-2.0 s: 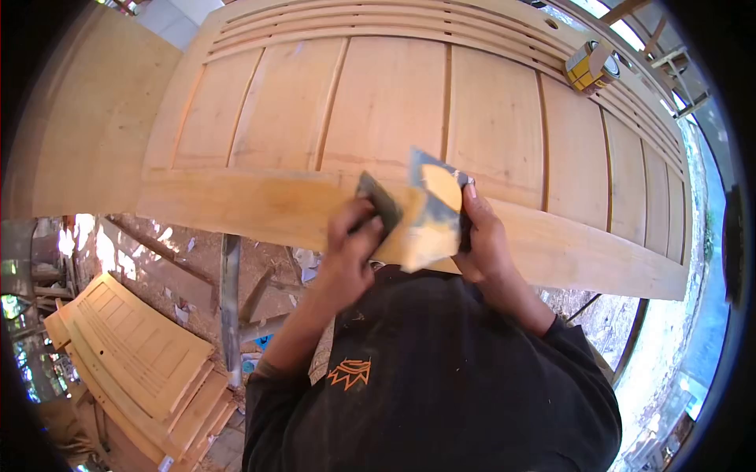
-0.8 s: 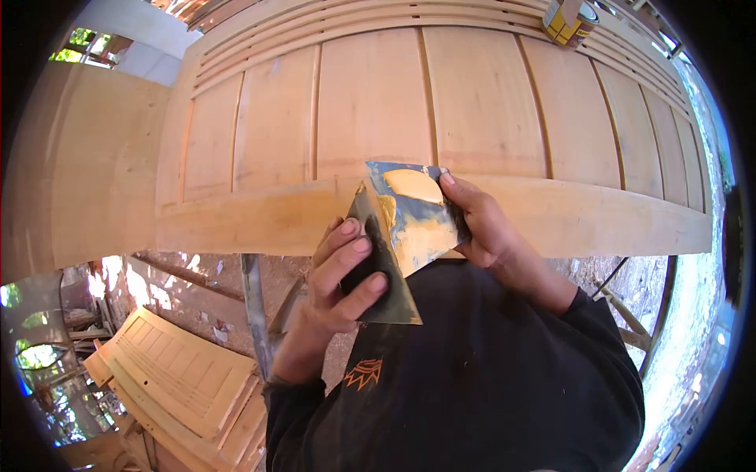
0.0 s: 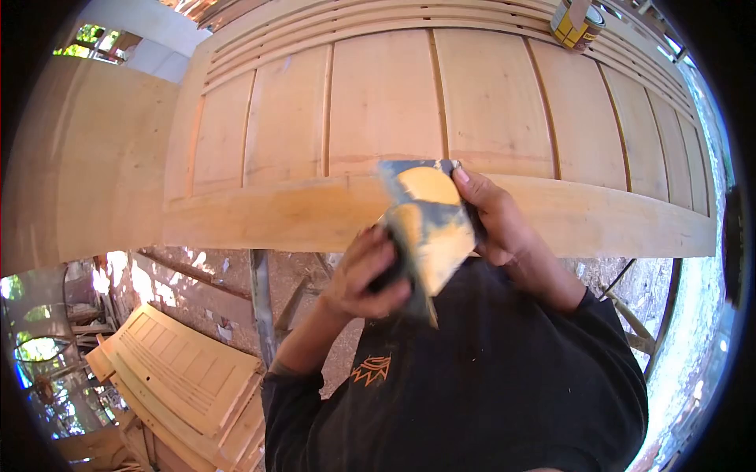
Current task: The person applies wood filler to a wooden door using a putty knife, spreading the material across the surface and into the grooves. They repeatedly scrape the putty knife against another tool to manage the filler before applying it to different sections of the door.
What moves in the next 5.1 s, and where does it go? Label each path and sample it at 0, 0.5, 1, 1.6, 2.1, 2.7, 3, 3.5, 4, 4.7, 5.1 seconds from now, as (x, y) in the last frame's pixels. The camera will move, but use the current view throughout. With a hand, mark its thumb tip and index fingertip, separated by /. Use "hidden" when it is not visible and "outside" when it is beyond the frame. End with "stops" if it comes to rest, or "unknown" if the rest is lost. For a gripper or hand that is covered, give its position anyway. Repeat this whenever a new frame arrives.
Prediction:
dark metal putty scraper: (405, 269) (303, 213) (295, 225) (239, 277) (230, 233) (169, 243) (157, 236) (170, 226) (162, 225) (172, 237) (185, 240)
metal scraper loaded with yellow filler: (433, 217) (424, 229) (424, 232) (453, 200) (421, 223) (410, 218) (407, 215) (360, 210) (370, 215) (392, 220) (414, 214)
left hand: (403, 280)/(415, 277) (292, 233)/(292, 208) (288, 243)/(294, 208) (244, 281)/(237, 263) (224, 247)/(230, 226) (170, 255)/(171, 234) (156, 243)/(158, 226) (173, 235)/(172, 226) (163, 233)/(165, 220) (165, 238)/(171, 224) (184, 251)/(189, 235)
right hand: (464, 169)/(428, 179) (447, 183)/(418, 194) (449, 181)/(422, 196) (466, 165)/(442, 168) (432, 187)/(415, 190) (426, 187)/(408, 189) (421, 188)/(408, 185) (368, 177)/(360, 180) (380, 186)/(369, 187) (404, 194)/(392, 194) (430, 190)/(415, 188)

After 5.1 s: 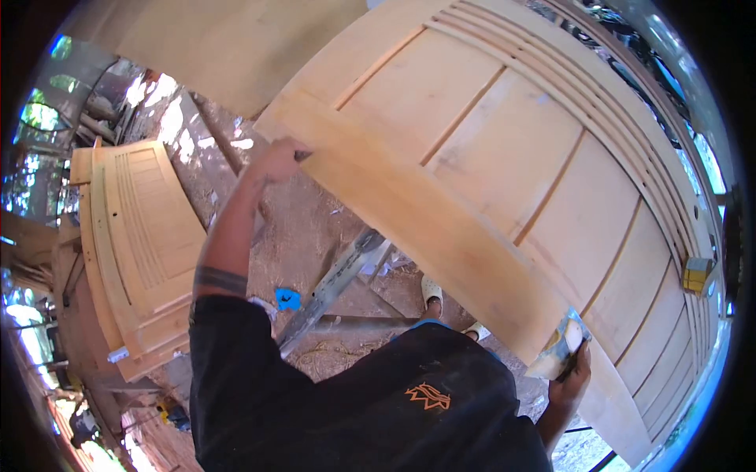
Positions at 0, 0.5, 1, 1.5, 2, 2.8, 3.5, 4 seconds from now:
dark metal putty scraper: (301, 155) (466, 262) (582, 361) (610, 407) (616, 443) (604, 402) (626, 438) (632, 452)
metal scraper loaded with yellow filler: (561, 347) (595, 367) (609, 437) (574, 469) outside outside outside outside
left hand: (292, 166)/(310, 152) (462, 278)/(473, 257) (579, 370)/(580, 357) (605, 415)/(605, 406) (624, 438)/(619, 439) (612, 398)/(613, 388) (632, 467)/(631, 462) (628, 456)/(625, 459)
right hand: (587, 345)/(575, 329) (619, 369)/(612, 352) (613, 450)/(619, 435) outside outside outside outside outside

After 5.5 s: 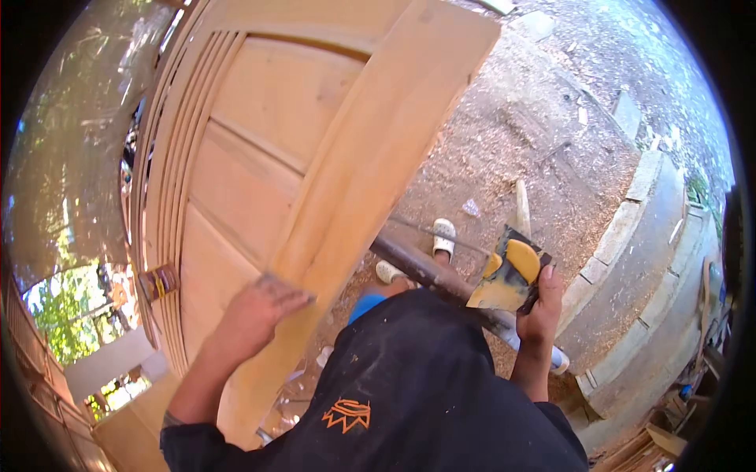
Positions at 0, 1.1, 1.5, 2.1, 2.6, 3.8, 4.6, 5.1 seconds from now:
dark metal putty scraper: (285, 291) (404, 133) (275, 372) (258, 421) (297, 456) (253, 429) (228, 425) (239, 420)
metal scraper loaded with yellow filler: (512, 274) (534, 281) (499, 265) (301, 388) (273, 449) (229, 392) (180, 440) (216, 414)
left hand: (278, 312)/(305, 298) (387, 132)/(416, 129) (280, 392)/(289, 380) (254, 436)/(242, 424) (295, 471)/outside (244, 439)/(243, 431) (221, 435)/(218, 428) (207, 454)/(203, 452)
right hand: (551, 268)/(533, 252) (576, 283)/(560, 267) (537, 263)/(516, 251) (293, 391)/(287, 378) (257, 446)/(260, 444) (217, 386)/(219, 385) (170, 438)/(169, 429) (208, 410)/(209, 410)

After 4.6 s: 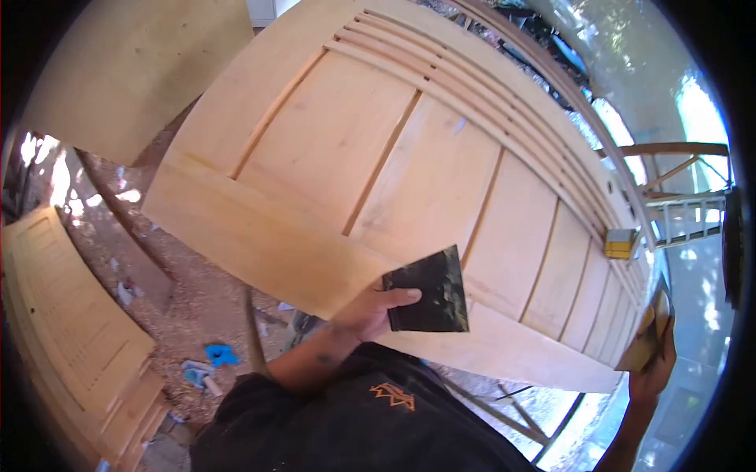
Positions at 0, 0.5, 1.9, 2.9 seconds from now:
dark metal putty scraper: (428, 293) (410, 298) stops
metal scraper loaded with yellow filler: (648, 333) (498, 284) (469, 326) (469, 326)
left hand: (419, 294)/(437, 275) (364, 293)/(327, 217) unknown
right hand: (669, 325)/(659, 303) (527, 278)/(511, 265) unknown

